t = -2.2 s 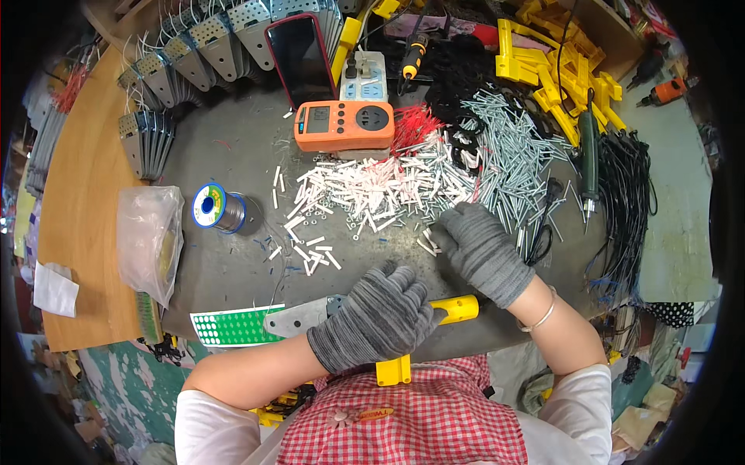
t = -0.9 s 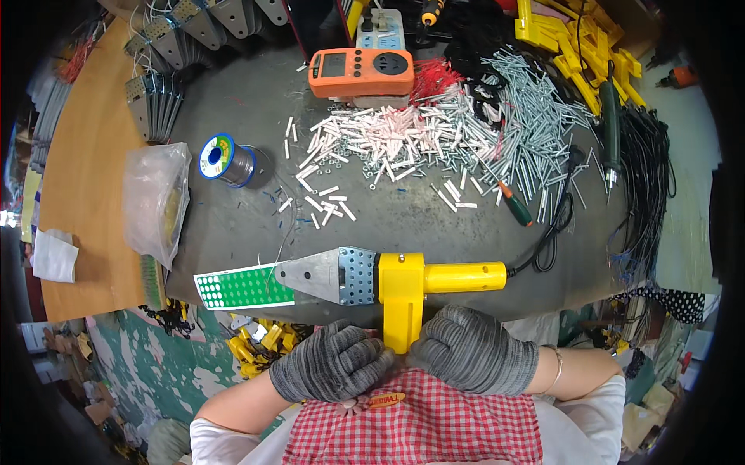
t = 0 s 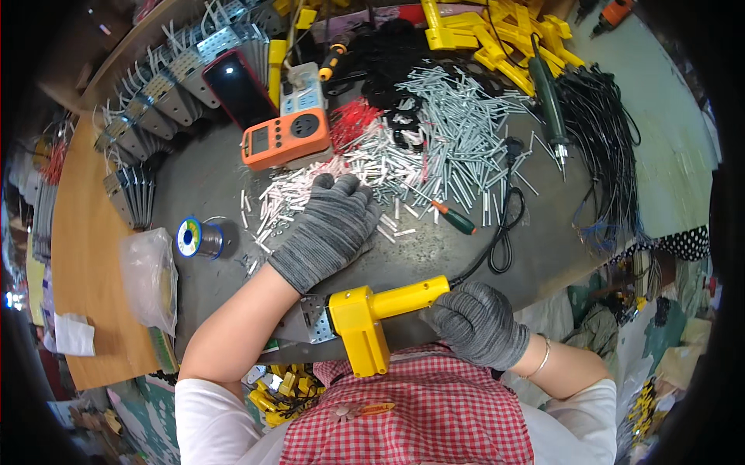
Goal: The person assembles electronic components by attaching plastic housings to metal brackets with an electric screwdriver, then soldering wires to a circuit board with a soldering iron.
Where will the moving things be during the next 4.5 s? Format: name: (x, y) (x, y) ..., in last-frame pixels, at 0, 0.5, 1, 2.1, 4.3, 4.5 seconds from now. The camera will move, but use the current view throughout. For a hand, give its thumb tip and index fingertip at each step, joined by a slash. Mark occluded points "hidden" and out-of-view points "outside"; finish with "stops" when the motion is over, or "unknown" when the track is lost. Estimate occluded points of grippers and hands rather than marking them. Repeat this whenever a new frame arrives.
yellow heating tool with metal plate and black cord: (354, 316) (364, 322) (377, 309) (377, 301) (374, 296) (389, 290)
dark green electric screwdriver: (547, 102) (547, 102) (547, 102) (521, 205) (487, 452) (439, 426)
left hand: (368, 230)/(365, 214) (424, 278)/(422, 262) (406, 312)/(416, 272) (436, 284)/(417, 250) (367, 302)/(349, 268) (381, 294)/(368, 261)
right hand: (437, 329)/(430, 316) (439, 304)/(432, 291) (449, 272)/(446, 252) (458, 251)/(451, 216) (389, 398)/(375, 384) (372, 400)/(361, 392)

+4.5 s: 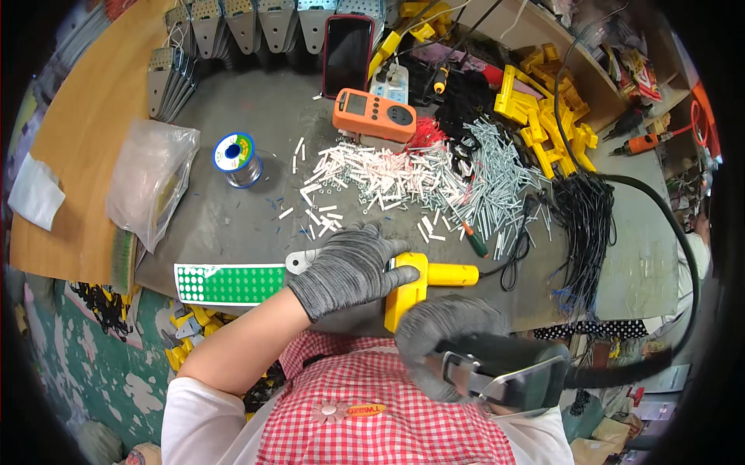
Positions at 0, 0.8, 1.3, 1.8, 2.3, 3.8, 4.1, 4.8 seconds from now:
yellow heating tool with metal plate and black cord: (405, 279) (388, 286) (390, 290) (381, 291) (380, 290) (385, 286) stops
dark green electric screwdriver: (501, 370) (502, 258) (464, 198) (504, 250) (503, 247) (503, 246) (502, 244) (513, 255)
left hand: (405, 278)/(392, 249) (398, 292)/(392, 262) (387, 285)/(380, 262) (359, 227)/(354, 216) (345, 285)/(344, 275) (355, 282)/(349, 268) (354, 283)/(347, 270) (327, 240)/(332, 224)
right hand: (408, 365)/(403, 354) (455, 264)/(408, 246) (404, 254)/(401, 222) (528, 241)/(517, 237) (524, 240)/(513, 235) (529, 245)/(524, 222) (528, 245)/(521, 222) (539, 257)/(533, 237)

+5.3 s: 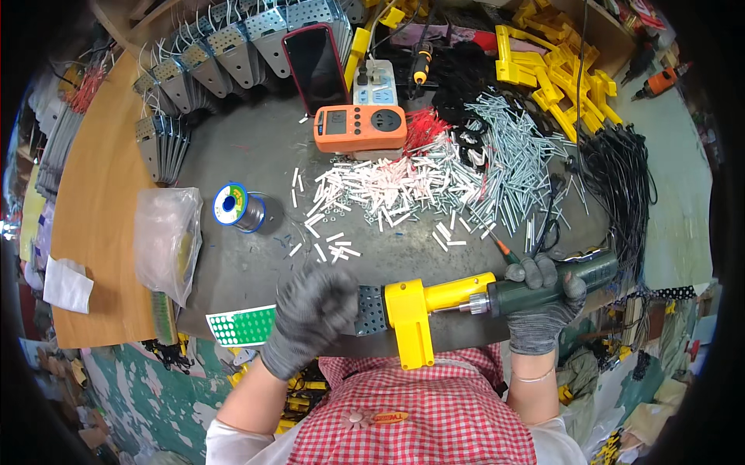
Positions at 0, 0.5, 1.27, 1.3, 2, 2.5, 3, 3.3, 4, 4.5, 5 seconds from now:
yellow heating tool with metal plate and black cord: (405, 307) (401, 308) (401, 309) (401, 309) (402, 309) (400, 305) (328, 307) (307, 298) (268, 301) stops
dark green electric screwdriver: (538, 288) (531, 295) (527, 297) (527, 298) (544, 295) (602, 197) (591, 217) stops
green dot sticker sheet: (249, 325) (249, 325) (249, 325) (249, 325) (249, 325) (249, 325) (249, 325) (249, 325) (245, 329) (262, 357) (277, 351)
left hand: (348, 294)/(345, 284) (371, 331)/(372, 320) (373, 332)/(371, 326) (373, 333)/(371, 327) (375, 333)/(371, 328) (404, 358)/(426, 353) (309, 352)/(289, 314) (288, 311)/(268, 271) (224, 350)/(235, 350) (263, 371)/(260, 355) (279, 383)/(282, 366)
right hand: (572, 276)/(560, 253) (563, 281)/(554, 255) (561, 285)/(554, 258) (561, 286)/(554, 258) (565, 290)/(540, 295) (573, 211)/(585, 194) (447, 211)/(447, 198) (391, 149)/(395, 133) (275, 338)/(264, 314) (270, 350)/(246, 339) (291, 373)/(299, 365)

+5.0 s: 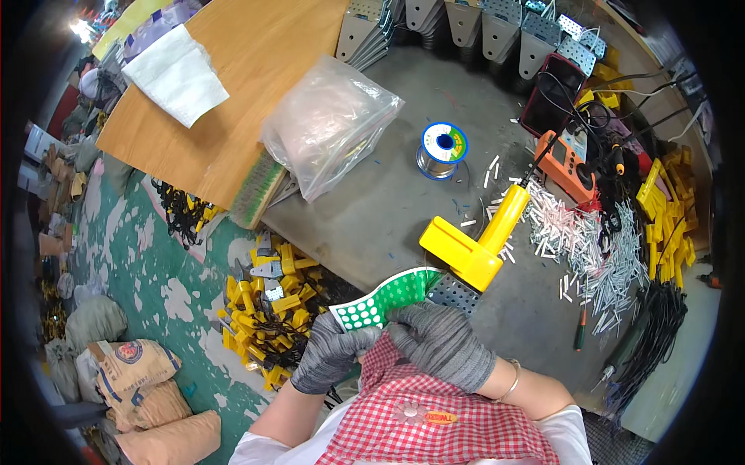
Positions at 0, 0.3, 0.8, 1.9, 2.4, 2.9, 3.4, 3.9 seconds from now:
yellow heating tool with metal plate and black cord: (470, 258) (470, 258) (476, 256) (435, 351) hidden hidden hidden hidden
green dot sticker sheet: (382, 300) (382, 300) (380, 278) (390, 263) stops
metal plate with perforated bracket and white wires: hidden hidden hidden hidden hidden (366, 15) (482, 35) (511, 324)
black plastic ring: hidden hidden hidden hidden hidden hidden (605, 244) (593, 328)
left hand: (372, 333)/(377, 317) (384, 332)/(382, 311) (362, 287)/(363, 274) (412, 369)/(425, 300) (294, 348)/(290, 332) (379, 37)/(379, 25) (465, 51)/(481, 43) (528, 364)/(554, 335)
right hand: (394, 331)/(398, 325) (396, 329)/(398, 325) (439, 298)/(442, 288) (583, 248)/(560, 247) (589, 238)/(598, 229) (611, 245)/(611, 246) (612, 259)/(613, 260) (597, 321)/(596, 311)

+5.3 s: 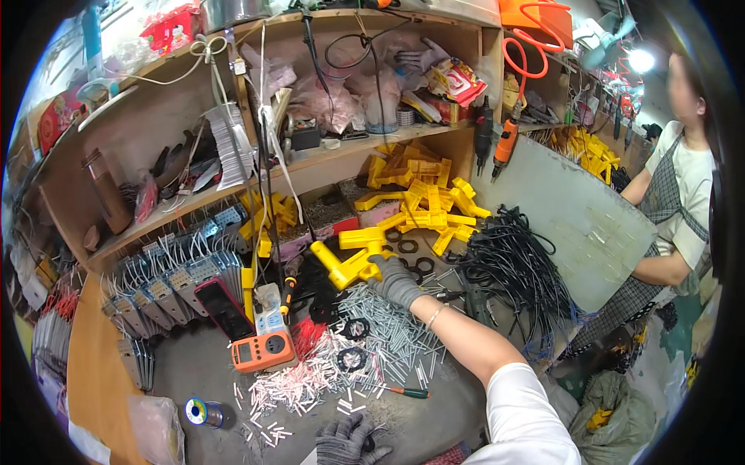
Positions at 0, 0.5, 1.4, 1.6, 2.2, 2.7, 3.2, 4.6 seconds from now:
metal plate with perforated bracket and white wires: (324, 455) (328, 458) (336, 463) (336, 463) (336, 463) (336, 463) (336, 463) outside
yellow plastic housing: hidden (393, 280) (370, 330) (389, 379) (345, 404) (361, 403) (362, 409) (390, 431)
yellow plastic housing: hidden (346, 269) (318, 362) (327, 357) stops
left hand: (390, 450)/(371, 425) (383, 446)/(369, 431) (356, 408)/(333, 374) (368, 405)/(351, 360) (347, 427)/(335, 407) (351, 425)/(339, 403) (351, 431)/(332, 412) outside/(336, 429)
right hand: (373, 275)/(377, 254) (443, 237)/(446, 222) (371, 342)/(390, 328) (392, 387)/(401, 370) (444, 346)/(443, 344) (374, 395)/(374, 385) (361, 413)/(356, 401) (411, 444)/(397, 425)

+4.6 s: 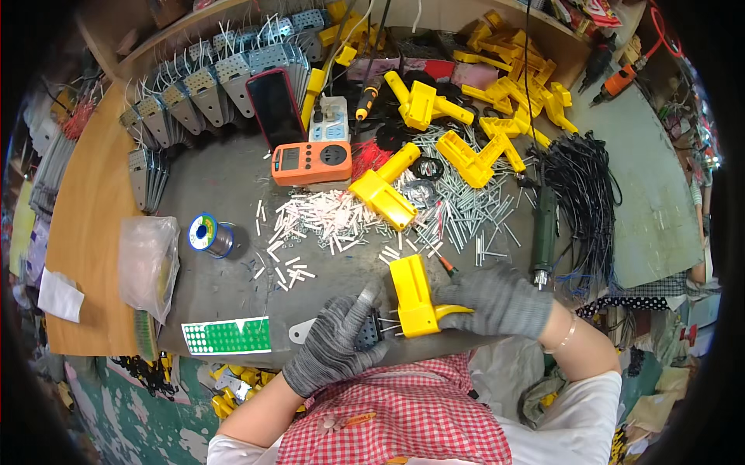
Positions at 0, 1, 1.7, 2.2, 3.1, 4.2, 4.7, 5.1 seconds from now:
dark green electric screwdriver: (544, 230) (544, 230) (493, 265) (494, 271) (490, 265) stops
yellow plastic housing: (417, 305) (389, 308) (396, 307) (394, 307) (391, 304) stops
left hand: (383, 342)/(373, 281) (376, 350)/(372, 293) (380, 346)/(378, 287) (378, 347)/(375, 287) (313, 266)/(306, 252) (355, 327)/(344, 317) (357, 322)/(347, 311) (356, 321)/(347, 313)
right hand: (448, 326)/(437, 298) (485, 255)/(499, 229) (521, 237)/(504, 240) (515, 254)/(508, 256) (512, 248)/(499, 229) (509, 249)/(498, 239) (511, 248)/(499, 253) (512, 248)/(501, 246)

